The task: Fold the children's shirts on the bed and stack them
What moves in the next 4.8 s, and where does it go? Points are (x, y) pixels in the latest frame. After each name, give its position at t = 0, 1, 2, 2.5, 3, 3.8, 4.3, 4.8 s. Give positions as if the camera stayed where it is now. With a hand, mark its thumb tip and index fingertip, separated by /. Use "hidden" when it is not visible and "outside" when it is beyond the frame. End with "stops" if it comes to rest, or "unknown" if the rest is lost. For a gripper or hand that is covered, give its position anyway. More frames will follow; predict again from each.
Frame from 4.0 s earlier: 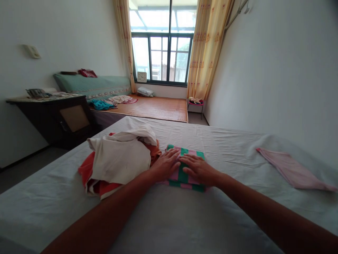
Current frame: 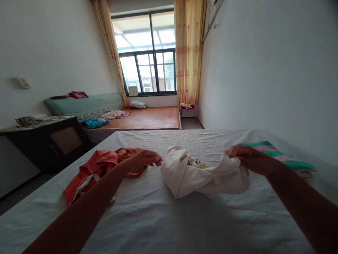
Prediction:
white T-shirt with cat print: (201, 174) (200, 144) (204, 176) (197, 171) (195, 171) stops
left hand: (161, 163)/(163, 167) (161, 115)/(158, 115) (165, 163)/(176, 159) (143, 186)/(148, 189) (142, 187)/(146, 190) (182, 154)/(182, 148) (184, 144)/(185, 140) (171, 139)/(172, 135)
right hand: (236, 160)/(231, 162) (245, 96)/(246, 95) (219, 164)/(215, 158) (250, 198)/(242, 191) (274, 221)/(266, 218) (217, 152)/(215, 147) stops

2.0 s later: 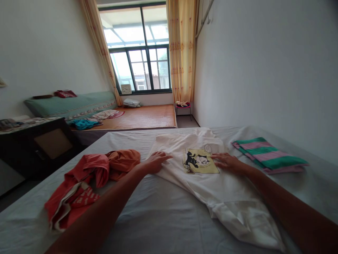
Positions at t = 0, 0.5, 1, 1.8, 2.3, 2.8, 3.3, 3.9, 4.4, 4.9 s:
white T-shirt with cat print: (201, 176) (194, 172) (192, 173) (190, 175) (192, 174) (192, 174) (191, 176) (194, 174) (192, 155) (193, 156)
left hand: (160, 165)/(171, 160) (136, 193)/(142, 195) (135, 194)/(139, 196) (178, 154)/(177, 147) (180, 143)/(180, 139) (167, 138)/(167, 134) (158, 151)/(159, 146) (136, 205)/(144, 203) (155, 146)/(152, 144) (156, 163)/(159, 159)
right hand: (215, 163)/(211, 157) (248, 198)/(240, 191) (275, 223)/(266, 220) (214, 150)/(211, 145) (215, 150)/(213, 145) (216, 150)/(214, 145) (218, 150)/(216, 145) (287, 249)/(272, 240) (230, 143)/(234, 138) (237, 164)/(230, 157)

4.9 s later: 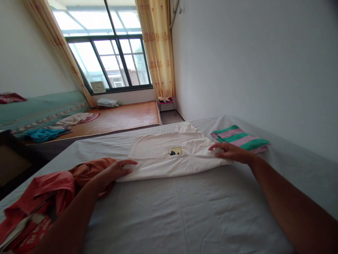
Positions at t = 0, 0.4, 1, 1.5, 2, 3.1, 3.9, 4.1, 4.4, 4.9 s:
white T-shirt with cat print: (173, 156) (174, 159) (173, 157) (176, 157) (174, 158) (175, 158) (174, 158) (174, 158) (176, 161) (178, 170)
left hand: (134, 171)/(138, 165) (129, 170)/(132, 168) (185, 151)/(183, 147) (183, 156)/(190, 156) (186, 156)/(190, 156) (170, 157)/(169, 149) (133, 164)/(130, 159) unknown
right hand: (215, 156)/(209, 150) (218, 146)/(219, 150) (209, 146)/(206, 144) (215, 149)/(213, 152) (210, 146)/(212, 144) (197, 160)/(194, 152) (211, 155)/(216, 153) (212, 155)/(211, 149) (217, 154)/(214, 147) (195, 168)/(189, 158)

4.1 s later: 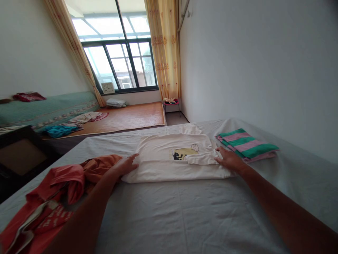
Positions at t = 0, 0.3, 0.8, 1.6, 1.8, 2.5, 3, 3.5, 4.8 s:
white T-shirt with cat print: (177, 158) (180, 161) (180, 170) (178, 170) (180, 168) (180, 169) (180, 168) (184, 173) (182, 173)
right hand: (216, 157)/(215, 151) (221, 156)/(218, 150) (197, 169)/(192, 159) (183, 161)/(179, 153) (191, 150)/(188, 144) (195, 131)/(196, 129) (194, 125)/(194, 125) (219, 164)/(213, 162) unknown

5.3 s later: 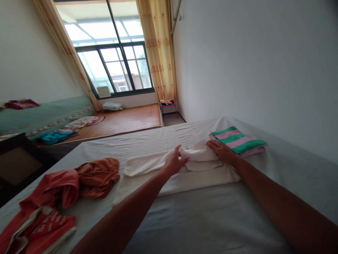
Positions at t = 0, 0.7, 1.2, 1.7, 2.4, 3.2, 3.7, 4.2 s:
white T-shirt with cat print: (178, 171) (175, 171) (172, 172) (171, 173) (176, 173) (177, 173) (190, 170) (192, 169)
left hand: (187, 157)/(181, 145) (183, 156)/(186, 151) (199, 172)/(198, 158) (199, 173)/(194, 160) (142, 173)/(139, 171) (133, 170)/(132, 168) (172, 164)/(169, 155) (173, 151)/(170, 146)
right hand: (207, 144)/(205, 147) (205, 150)/(206, 146) (195, 160)/(189, 155) (199, 158)/(197, 150) (200, 160)/(197, 152) stops

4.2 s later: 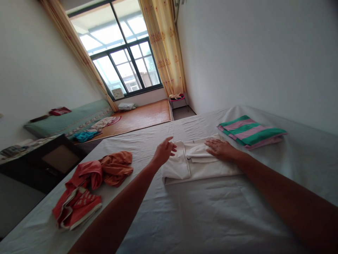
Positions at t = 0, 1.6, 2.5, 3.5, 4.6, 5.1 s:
white T-shirt with cat print: (198, 160) (199, 161) (189, 165) (180, 163) (166, 165) (229, 116)
left hand: (175, 143)/(174, 139) (169, 159)/(164, 163) (184, 147)/(183, 138) (179, 153)/(181, 148) (180, 166)/(184, 155) (174, 158)/(180, 150)
right hand: (207, 150)/(204, 143) (217, 138)/(212, 136) (215, 143)/(210, 143) (189, 168)/(186, 155) (184, 161)/(186, 159) (247, 112)/(242, 110)

